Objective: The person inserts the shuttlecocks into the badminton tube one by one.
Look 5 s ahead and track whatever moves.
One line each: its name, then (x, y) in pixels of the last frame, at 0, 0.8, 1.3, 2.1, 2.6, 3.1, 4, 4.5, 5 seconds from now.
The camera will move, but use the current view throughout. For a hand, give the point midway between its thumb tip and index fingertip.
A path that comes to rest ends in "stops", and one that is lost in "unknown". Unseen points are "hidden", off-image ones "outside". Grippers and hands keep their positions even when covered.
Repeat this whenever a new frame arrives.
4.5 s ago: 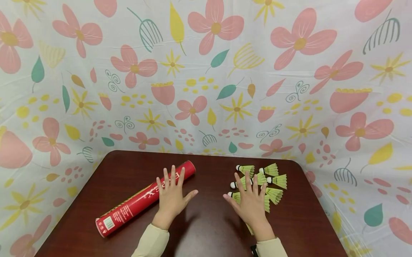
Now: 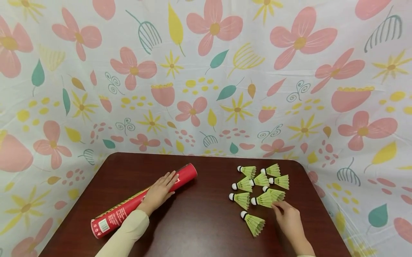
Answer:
red shuttlecock tube: (144, 201) (147, 200) (148, 199) (156, 199) (160, 198) (163, 197) (162, 199) stops
yellow shuttlecock: (263, 201) (258, 184) (246, 175) (230, 171) (221, 173) (219, 176) hidden hidden hidden
left hand: (183, 185) (185, 189) (187, 189) (193, 191) (197, 191) (200, 192) (200, 194) stops
right hand: (279, 205) (274, 191) (263, 181) (245, 177) (236, 179) (230, 183) (227, 186) (228, 185) (249, 183)

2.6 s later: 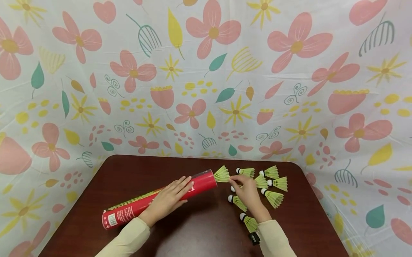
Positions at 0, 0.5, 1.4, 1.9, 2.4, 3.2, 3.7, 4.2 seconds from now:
right hand: (235, 180) (229, 184) (226, 188) (227, 187) (248, 185) (285, 190) (285, 197) (286, 199)

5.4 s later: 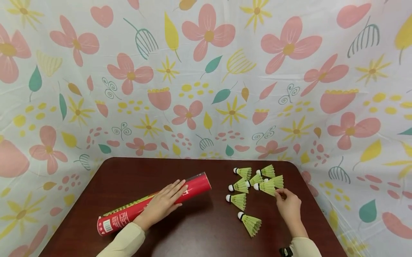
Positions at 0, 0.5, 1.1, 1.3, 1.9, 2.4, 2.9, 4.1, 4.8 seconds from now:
yellow shuttlecock: (266, 187) (254, 179) (235, 174) (229, 175) (218, 179) (215, 180) (215, 181) (213, 183) (211, 184)
right hand: (282, 193) (271, 185) (252, 180) (245, 181) (232, 184) (227, 187) (224, 189) (227, 189) (254, 191)

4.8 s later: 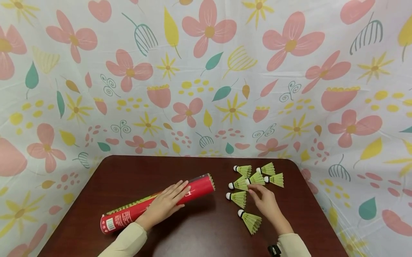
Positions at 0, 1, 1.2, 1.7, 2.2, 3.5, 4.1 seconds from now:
yellow shuttlecock: (237, 198) (237, 198) (237, 197) (237, 197) (238, 190) (224, 181) (219, 182)
right hand: (255, 189) (250, 200) (251, 201) (251, 200) (251, 194) (238, 185) (230, 186)

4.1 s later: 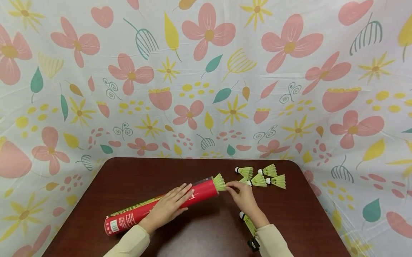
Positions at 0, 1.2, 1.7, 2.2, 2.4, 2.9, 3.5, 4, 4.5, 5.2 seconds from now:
right hand: (231, 187) (223, 191) (223, 192) (222, 193) (223, 194) (240, 192) (264, 204) (269, 216) (266, 219) (262, 211)

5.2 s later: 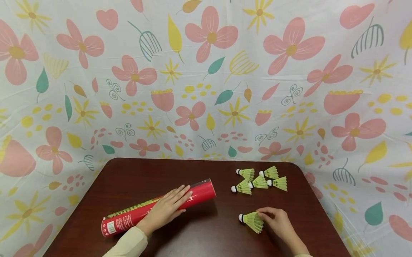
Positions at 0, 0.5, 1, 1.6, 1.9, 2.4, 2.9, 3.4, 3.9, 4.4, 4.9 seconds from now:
yellow shuttlecock: (252, 221) (240, 203) (229, 192) (224, 193) (224, 193) (223, 193) (221, 192) hidden hidden hidden hidden
right hand: (263, 213) (253, 196) (243, 186) (234, 185) (232, 185) (227, 187) (224, 187) (223, 187) (234, 184) (254, 181) (258, 187)

